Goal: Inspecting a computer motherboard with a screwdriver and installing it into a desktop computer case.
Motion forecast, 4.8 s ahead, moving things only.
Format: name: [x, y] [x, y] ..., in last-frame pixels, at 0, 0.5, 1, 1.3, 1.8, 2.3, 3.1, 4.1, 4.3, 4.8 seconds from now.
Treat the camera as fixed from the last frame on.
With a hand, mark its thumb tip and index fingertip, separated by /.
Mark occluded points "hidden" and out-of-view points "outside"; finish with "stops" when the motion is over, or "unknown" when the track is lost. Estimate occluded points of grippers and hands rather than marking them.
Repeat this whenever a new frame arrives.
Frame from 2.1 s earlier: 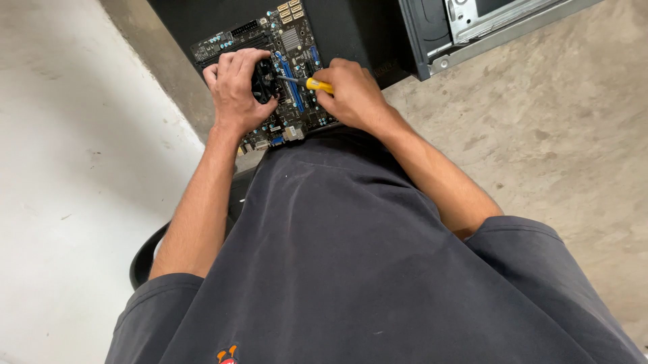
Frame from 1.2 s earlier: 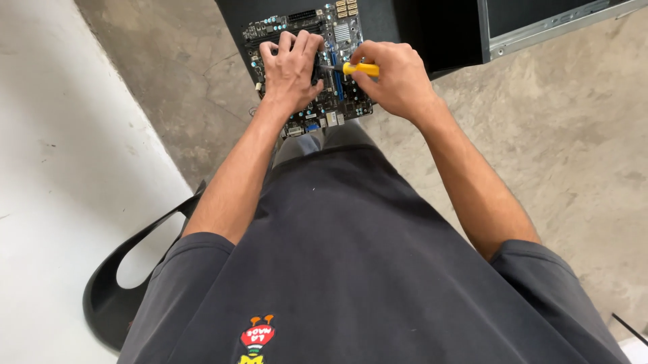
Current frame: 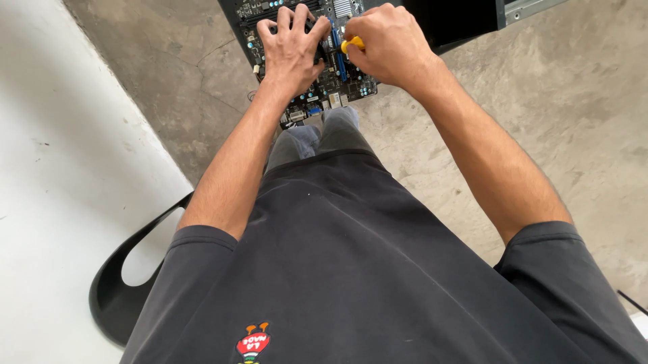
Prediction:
yellow-handled screwdriver: [348, 45] [348, 40] [349, 41] [350, 38] hidden hidden hidden [319, 48] hidden hidden
left hand: [315, 58]/[321, 31] [331, 59]/[321, 33] [322, 42]/[322, 35] [321, 41]/[321, 36] [326, 71]/[310, 19] [324, 64]/[308, 17] stops
right hand: [351, 42]/[352, 39] [352, 35]/[353, 34] [355, 34]/[354, 31] [354, 30]/[357, 29] [325, 44]/[321, 34] [322, 33]/[322, 30] [330, 37]/[320, 26] [331, 33]/[322, 27] [331, 33]/[335, 40] [336, 46]/[327, 32]

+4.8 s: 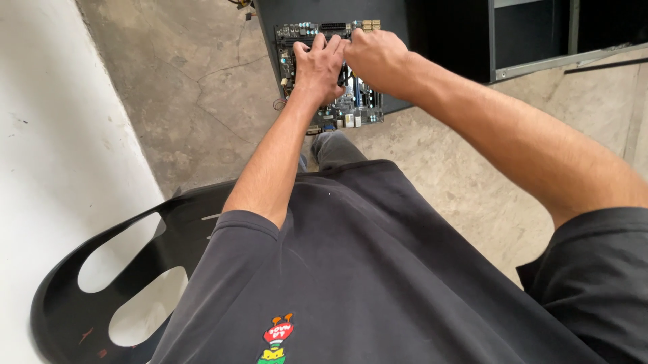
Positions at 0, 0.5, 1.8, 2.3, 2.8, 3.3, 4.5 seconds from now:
right hand: [365, 68]/[359, 56] [360, 57]/[363, 63] [357, 79]/[358, 54] [361, 58]/[357, 62] [360, 58]/[355, 59] [357, 73]/[350, 59] [355, 75]/[356, 63]

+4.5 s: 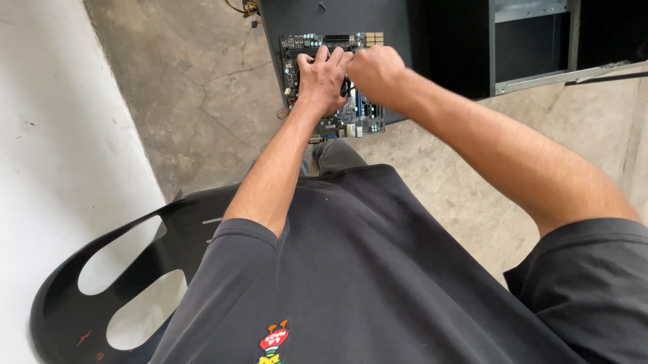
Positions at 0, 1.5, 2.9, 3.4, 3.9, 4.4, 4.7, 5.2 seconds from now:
yellow-handled screwdriver: hidden [424, 66] [404, 78] [410, 83] [402, 69] [377, 53] [373, 54] [368, 57]
small screw: [322, 6] hidden [371, 47] [386, 38] hidden hidden hidden hidden
left hand: [346, 99]/[346, 55] outside [368, 42]/[364, 36] [382, 42]/[387, 32] [367, 62]/[365, 60] [348, 44]/[357, 53] [348, 40]/[351, 54] [352, 46]/[347, 63]
right hand: [357, 88]/[359, 76] [425, 69]/[430, 80] [403, 84]/[405, 75] [409, 87]/[406, 86] [402, 69]/[417, 85] [385, 54]/[393, 60] [387, 54]/[389, 63] [386, 54]/[383, 62]

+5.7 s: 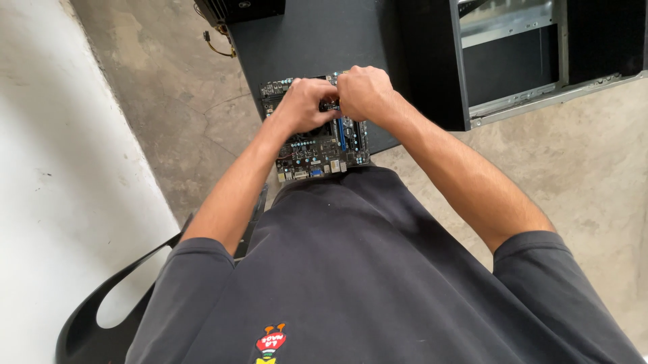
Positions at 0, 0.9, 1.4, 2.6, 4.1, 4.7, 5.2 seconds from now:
left hand: [337, 109]/[338, 102] [336, 105]/[330, 101] [336, 111]/[326, 105] [331, 102]/[326, 47] [327, 96]/[328, 81] [337, 98]/[331, 51] [331, 101]/[330, 55]
right hand: [340, 107]/[349, 99] [333, 92]/[335, 89] [329, 97]/[333, 97] [336, 92]/[332, 83] [329, 85]/[332, 90] [335, 89]/[337, 88] [332, 89]/[327, 78]

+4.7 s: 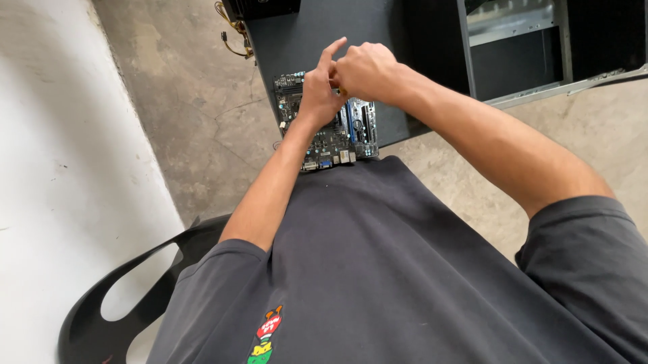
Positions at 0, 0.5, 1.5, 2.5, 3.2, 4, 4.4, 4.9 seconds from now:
yellow-handled screwdriver: [342, 91] [343, 87] [346, 80] [378, 89] stops
left hand: [349, 89]/[345, 42] [343, 92]/[344, 47] [337, 134]/[329, 72] [289, 103]/[290, 101] [299, 112]/[294, 103] [298, 121]/[292, 118] [288, 119]/[290, 117] [293, 116]/[283, 111]
right hand: [347, 82]/[349, 82] [344, 81]/[340, 71] [359, 78]/[363, 73] [339, 114]/[341, 106] [338, 108]/[341, 105] [339, 110]/[342, 108] [334, 111]/[340, 110] [335, 116]/[338, 108]

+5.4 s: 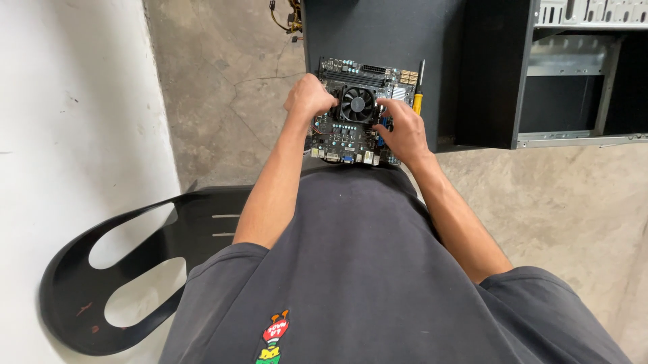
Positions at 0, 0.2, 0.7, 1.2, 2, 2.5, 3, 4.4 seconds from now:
left hand: [336, 106]/[330, 107] [336, 105]/[333, 108] [334, 106]/[335, 108] [303, 101]/[321, 97] [314, 121]/[318, 117] [333, 75]/[337, 76] [328, 85]/[329, 87] [313, 111]/[309, 104]
right hand: [378, 123]/[377, 100] [379, 112]/[378, 101] [380, 96]/[381, 109] [398, 117]/[396, 113] [417, 139]/[413, 134] [414, 138]/[411, 134] [414, 139]/[411, 134] [398, 140]/[410, 134]

